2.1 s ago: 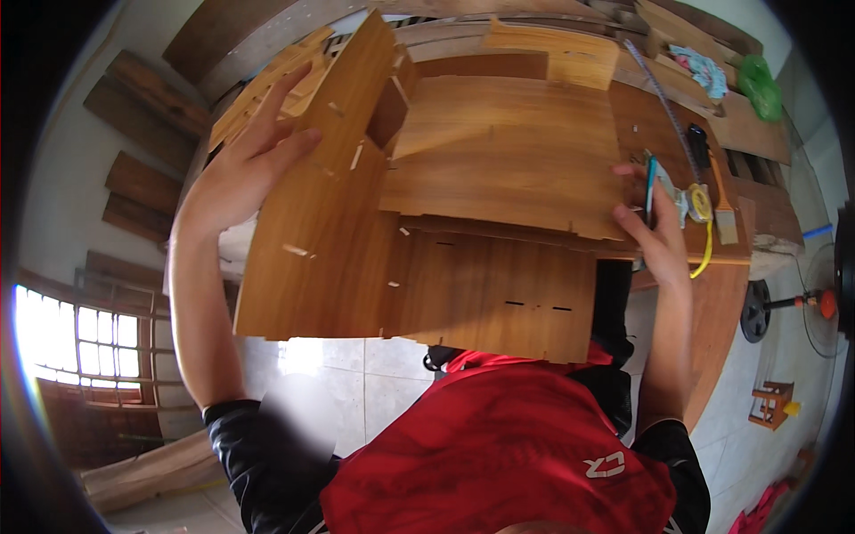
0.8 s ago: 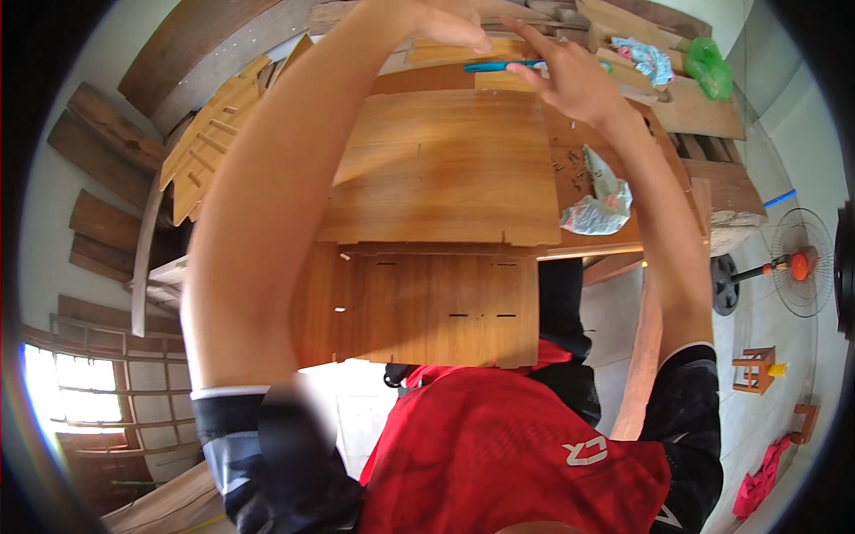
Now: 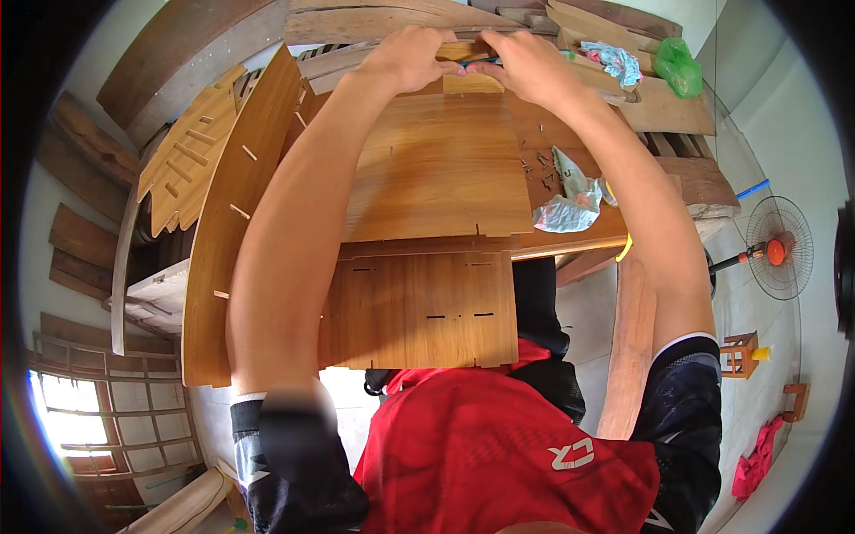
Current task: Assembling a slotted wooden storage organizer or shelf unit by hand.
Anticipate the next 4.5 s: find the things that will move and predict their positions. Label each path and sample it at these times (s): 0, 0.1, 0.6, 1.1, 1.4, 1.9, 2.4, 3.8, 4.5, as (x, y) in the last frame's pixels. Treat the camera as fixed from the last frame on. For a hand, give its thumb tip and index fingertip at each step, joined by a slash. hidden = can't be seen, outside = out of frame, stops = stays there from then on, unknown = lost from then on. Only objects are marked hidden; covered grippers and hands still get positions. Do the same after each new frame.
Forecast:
partly assembled wooden shelf unit: (387, 214) (389, 210) (395, 205) (395, 205) (398, 205) (356, 229) (356, 229) (340, 245) (341, 240)
teal utility knife: (478, 61) (478, 60) (468, 56) (465, 54) (459, 53) (506, 102) (562, 134) (534, 186) (534, 186)
left hand: (462, 73)/(448, 38) (462, 72)/(449, 37) (453, 67)/(446, 37) (449, 62)/(459, 35) (444, 64)/(455, 44) (329, 135)/(330, 84) (278, 353)/(176, 306) (259, 166)/(242, 115) (247, 182)/(245, 160)
right hand: (475, 67)/(484, 42) (475, 67)/(485, 41) (474, 63)/(484, 42) (469, 60)/(479, 38) (466, 56)/(470, 33) (515, 119)/(522, 94) (580, 143)/(583, 135) (358, 196)/(341, 168) (367, 185)/(342, 162)

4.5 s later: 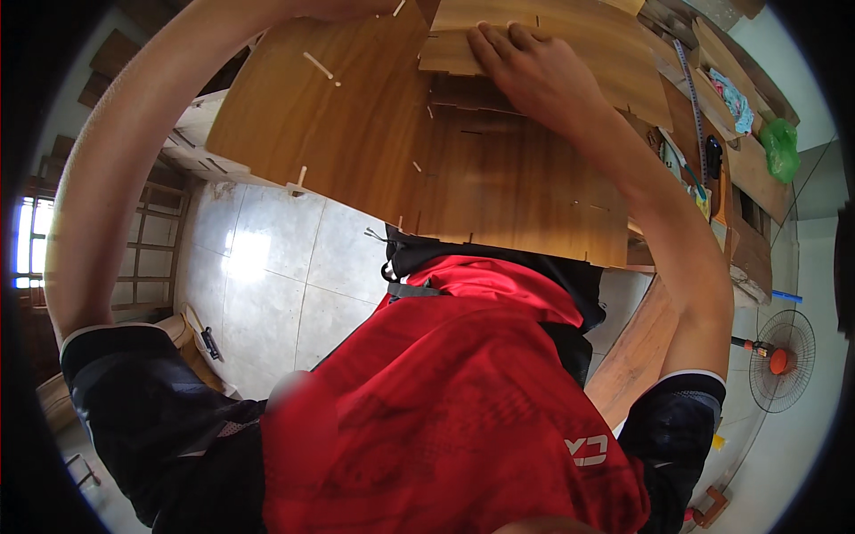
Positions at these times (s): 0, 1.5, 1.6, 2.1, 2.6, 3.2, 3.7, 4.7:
partly assembled wooden shelf unit: (434, 107) (441, 130) (443, 131) (431, 128) (448, 122) (463, 123) (476, 115) (505, 117)
left hand: outside (414, 3)/(446, 29) (408, 5)/(440, 31) (377, 1)/(400, 18) (404, 6)/(418, 14) (411, 8)/(410, 22) (386, 30)/(408, 30) (399, 25)/(418, 32)
right hand: (496, 63)/(481, 29) (499, 91)/(477, 45) (503, 90)/(482, 45) (499, 98)/(476, 54) (519, 90)/(484, 48) (670, 172)/(646, 181) (605, 125)/(643, 119) (610, 51)/(633, 78)

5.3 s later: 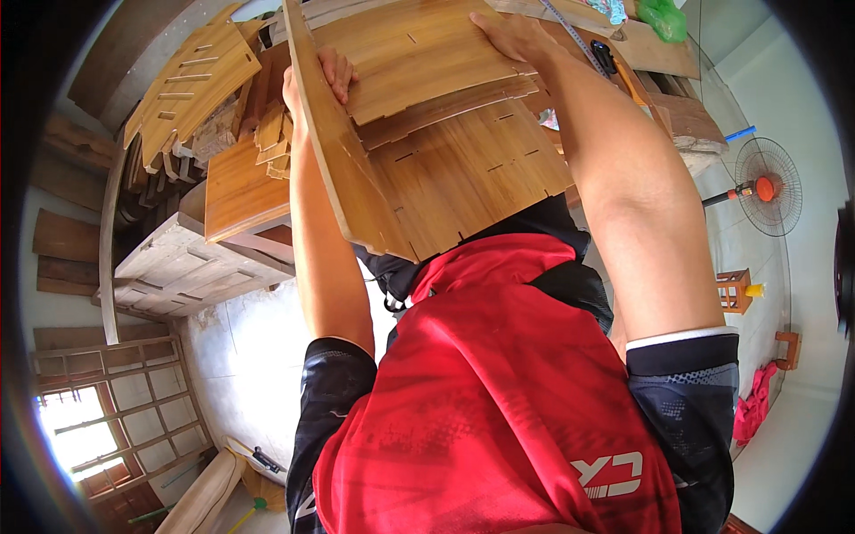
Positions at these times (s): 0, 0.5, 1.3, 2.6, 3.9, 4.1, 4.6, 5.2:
partly assembled wooden shelf unit: (421, 127) (426, 125) (422, 117) (409, 111) (432, 90) (426, 89) (415, 110) (391, 117)
left hand: (317, 44)/(328, 78) (319, 39)/(331, 75) (298, 113)/(333, 106) (333, 119)/(319, 112) (396, 172)/(361, 151) (394, 163)/(365, 152) (294, 201)/(353, 167) (258, 226)/(344, 176)
right hand: (482, 17)/(512, 26) (491, 10)/(518, 23) (515, 69)/(517, 100) (381, 86)/(414, 124) outside/(330, 7) outside/(336, 15) (340, 73)/(339, 56) (329, 74)/(330, 67)

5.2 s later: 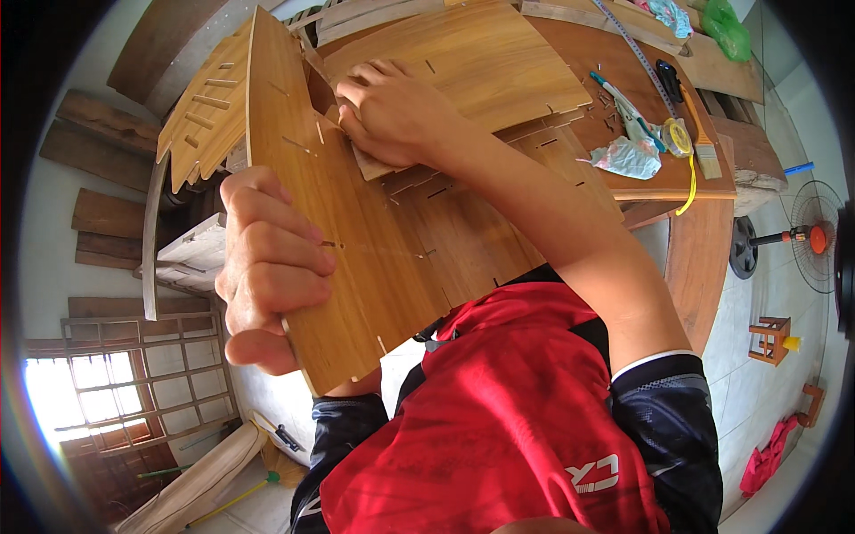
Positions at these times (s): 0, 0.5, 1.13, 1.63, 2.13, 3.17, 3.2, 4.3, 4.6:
partly assembled wooden shelf unit: (401, 180) (399, 189) (405, 201) (413, 190) (405, 183) (401, 175) (403, 174) (420, 167) (445, 161)
left hand: (232, 392)/(327, 289) (226, 393)/(332, 293) (228, 386)/(334, 283) (265, 356)/(331, 277) (292, 338)/(317, 287) (262, 334)/(321, 281) (258, 336)/(319, 282) (352, 256)/(349, 235) (386, 221)/(369, 216)
right hand: (347, 110)/(351, 97) (350, 112)/(355, 102) (367, 151)/(365, 135) (396, 151)/(372, 124) (401, 148)/(366, 124) (412, 134)/(380, 113) (410, 135)/(380, 113) (422, 131)/(392, 115) (426, 125)/(423, 115)

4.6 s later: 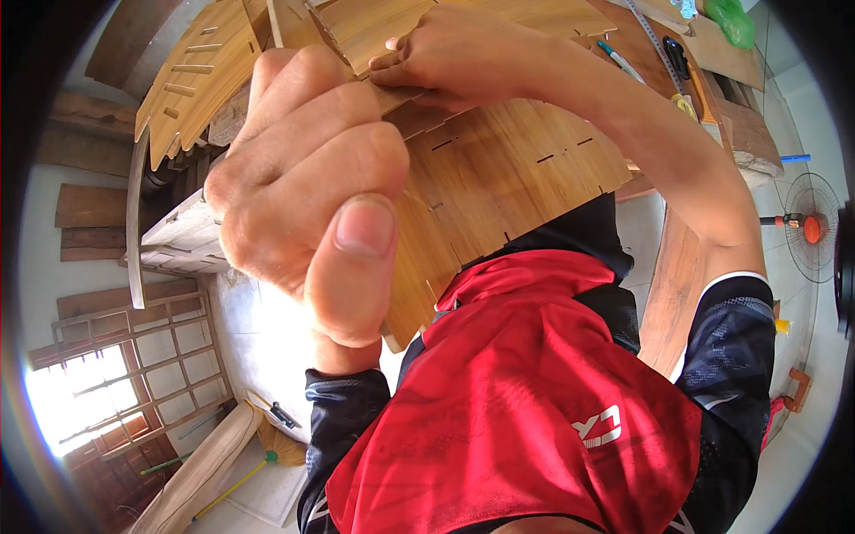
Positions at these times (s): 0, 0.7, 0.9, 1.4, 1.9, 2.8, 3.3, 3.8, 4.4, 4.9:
partly assembled wooden shelf unit: (448, 127) (423, 141) (446, 117) (497, 109) (461, 119) (429, 97) (415, 111) (439, 108) (401, 120) (373, 136)
left hand: (395, 207)/(366, 196) (326, 282)/(322, 236) (310, 294)/(320, 243) (362, 262)/(344, 219) (332, 278)/(321, 233) (277, 88)/(335, 63) (294, 23)/(361, 37) (284, 34)/(332, 48) (274, 64)/(296, 68) (269, 69)/(291, 76)
right hand: (421, 89)/(418, 78) (401, 99)/(383, 84) (401, 106)/(379, 83) (386, 96)/(383, 84) (400, 92)/(368, 69) (465, 89)/(459, 117) (398, 87)/(416, 126) (494, 99)/(503, 138) (377, 115)/(351, 42) (377, 123)/(346, 60)

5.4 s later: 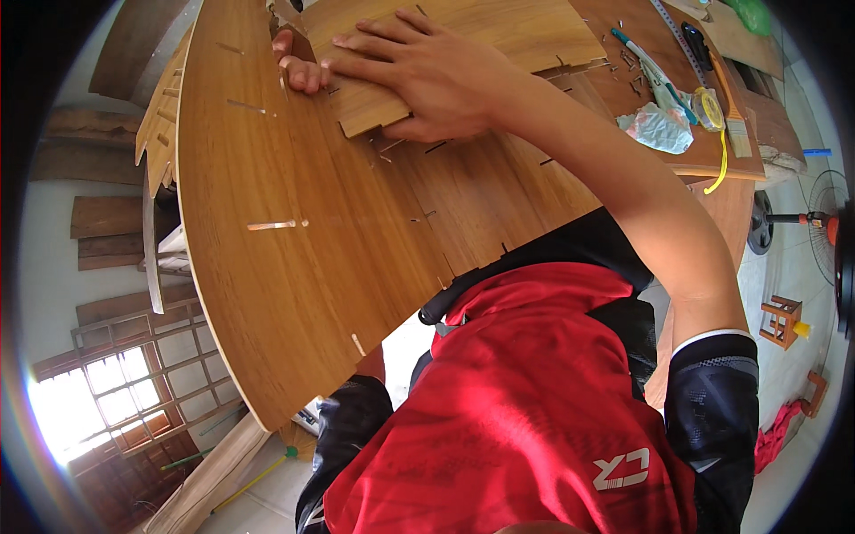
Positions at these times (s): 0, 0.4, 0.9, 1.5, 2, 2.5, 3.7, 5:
partly assembled wooden shelf unit: (374, 147) (365, 155) (370, 148) (386, 141) (424, 107) (431, 102) stops
wooden panel with diagonal slots: (162, 117) (162, 117) (162, 117) (162, 117) (162, 117) (162, 117) (162, 117) (172, 231)
left hand: (266, 72)/(296, 77) (315, 89)/(354, 94) (329, 120)/(370, 123) (284, 8)/(311, 9) (267, 77)/(316, 66) (193, 55)/(205, 52) (221, 147)/(198, 174) (306, 247)/(310, 236)
right hand: (379, 121)/(338, 62) (375, 124)/(335, 64) (372, 124)/(336, 64) (376, 117)/(338, 63) (397, 117)/(355, 54) outside (257, 223)/(235, 203) (166, 168)/(182, 144)

